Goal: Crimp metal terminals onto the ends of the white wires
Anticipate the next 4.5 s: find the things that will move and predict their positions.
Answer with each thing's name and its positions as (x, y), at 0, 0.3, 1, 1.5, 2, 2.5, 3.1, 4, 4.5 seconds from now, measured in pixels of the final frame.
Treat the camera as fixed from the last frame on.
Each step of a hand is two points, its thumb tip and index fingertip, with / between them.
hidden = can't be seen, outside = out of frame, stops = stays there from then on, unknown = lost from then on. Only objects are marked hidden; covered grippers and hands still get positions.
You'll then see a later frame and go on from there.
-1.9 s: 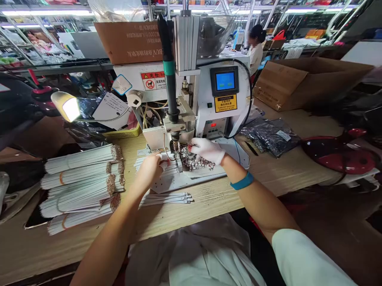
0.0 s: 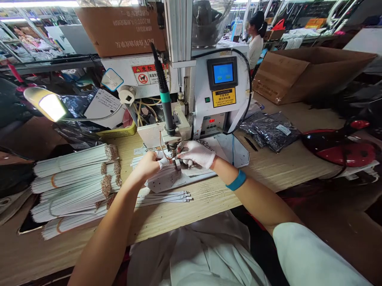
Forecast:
white wire: (158, 164) (156, 163) (162, 203) stops
white wire: hidden hidden (157, 163) (156, 165) (158, 165) (157, 164) (157, 164) (167, 196) (167, 196)
small metal terminal: (175, 157) (178, 152) (185, 187) (185, 187) (185, 187) (185, 187) (185, 187) hidden hidden
small metal terminal: hidden hidden (183, 149) (176, 154) (175, 155) (175, 156) (176, 156) hidden hidden
left hand: (170, 163)/(166, 166) (170, 162)/(168, 163) (161, 167)/(167, 167) (170, 163)/(168, 166) (171, 163)/(168, 166) (170, 163)/(168, 166) (171, 162)/(171, 164) (160, 166)/(168, 164) (157, 167)/(168, 163)
right hand: (178, 157)/(178, 152) (181, 151)/(180, 148) (185, 150)/(184, 150) (178, 156)/(177, 153) (177, 157)/(178, 153) (177, 158)/(178, 153) (177, 158)/(178, 153) (184, 146)/(184, 147) (183, 149)/(182, 150)

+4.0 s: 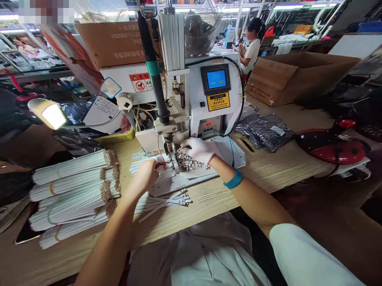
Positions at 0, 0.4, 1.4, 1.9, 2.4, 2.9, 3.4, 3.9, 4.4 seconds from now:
white wire: (156, 166) (158, 162) (155, 170) (156, 168) (156, 166) (156, 167) (151, 171) (133, 204) (164, 202)
small metal terminal: (181, 149) (181, 151) (174, 157) (174, 159) (174, 158) (174, 159) hidden hidden hidden
left hand: (158, 170)/(166, 168) (156, 171)/(166, 166) (167, 167)/(168, 166) (170, 166)/(168, 168) (168, 166)/(167, 169) (169, 166)/(167, 168) (165, 166)/(161, 170) (146, 202)/(148, 195) (169, 205)/(177, 199)
right hand: (182, 150)/(182, 150) (181, 152)/(180, 153) (178, 158)/(176, 155) (176, 161)/(176, 156) (177, 161)/(176, 156) (176, 161)/(176, 156) (172, 181)/(161, 180) (170, 186)/(158, 184) (202, 161)/(198, 157)

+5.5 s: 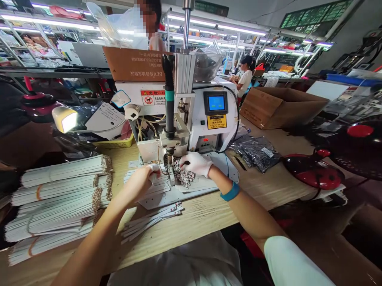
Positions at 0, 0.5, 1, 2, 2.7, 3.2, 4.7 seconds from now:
white wire: (152, 172) (151, 180) (154, 179) (152, 181) (155, 212) hidden hidden
white wire: hidden hidden hidden hidden (151, 175) (154, 183) (153, 177)
small metal terminal: (181, 165) (172, 169) (172, 169) hidden hidden hidden hidden
small metal terminal: hidden hidden hidden hidden (185, 164) (183, 164) (172, 170)
left hand: (150, 178)/(158, 178) (163, 177)/(162, 180) (165, 178)/(161, 181) (166, 180)/(162, 184) (150, 183)/(155, 181) (153, 190)/(158, 191) (165, 179)/(165, 180)
right hand: (183, 166)/(181, 166) (174, 171)/(173, 168) (173, 172)/(173, 169) (179, 164)/(179, 162) (187, 165)/(185, 165) (184, 163)/(182, 164) (174, 172)/(174, 168)

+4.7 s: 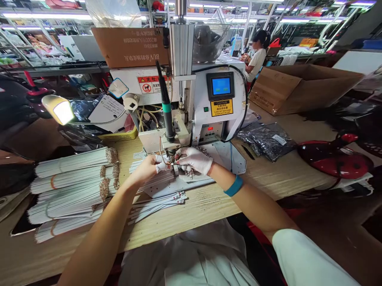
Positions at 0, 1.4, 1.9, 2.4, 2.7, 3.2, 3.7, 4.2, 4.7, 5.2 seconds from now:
white wire: (156, 168) (160, 201) hidden hidden hidden hidden hidden hidden hidden hidden
white wire: hidden (158, 170) (157, 171) (157, 172) (158, 169) (156, 174) (156, 169) (157, 167) (156, 166) (156, 179)
small metal terminal: hidden hidden hidden hidden (187, 157) (183, 154) (175, 160) (174, 161) (174, 161) hidden
left hand: (167, 169)/(169, 170) (158, 175)/(162, 176) (159, 174)/(165, 175) (160, 177)/(165, 178) (159, 175)/(165, 175) (167, 172)/(166, 176) (168, 168)/(164, 173) (168, 168)/(165, 172) (168, 167)/(164, 172) (168, 180)/(168, 178)
right hand: (177, 163)/(176, 158) (183, 159)/(181, 159) (182, 163)/(180, 161) (187, 160)/(185, 160) (189, 159)/(186, 159) (183, 157)/(183, 156) (177, 163)/(176, 159) (177, 163)/(177, 159) (176, 163)/(177, 159) (187, 155)/(187, 155)

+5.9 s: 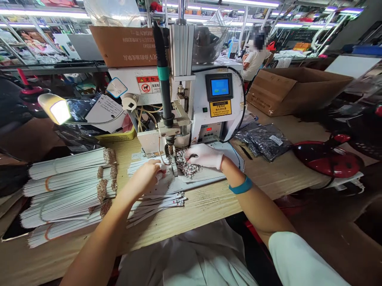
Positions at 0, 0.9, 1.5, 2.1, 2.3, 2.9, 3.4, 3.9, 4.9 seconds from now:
white wire: (158, 169) (155, 171) (156, 169) (156, 168) (156, 167) (166, 192) (161, 201) hidden hidden
small metal terminal: (187, 159) (173, 161) (173, 161) (174, 161) (174, 161) hidden hidden hidden hidden
small metal terminal: hidden hidden hidden hidden hidden hidden (186, 162) (179, 155) (174, 161)
left hand: (155, 176)/(163, 177) (168, 169)/(167, 171) (167, 168)/(166, 171) (167, 169)/(163, 172) (168, 169)/(164, 172) (161, 197)/(165, 201) (153, 171)/(159, 171) (157, 170)/(163, 167) (170, 168)/(166, 172)
right hand: (189, 161)/(187, 161) (175, 163)/(176, 160) (175, 164)/(175, 159) (176, 163)/(176, 159) (176, 163)/(176, 159) (189, 153)/(185, 153) (187, 163)/(187, 163) (179, 160)/(179, 157) (175, 163)/(175, 160)

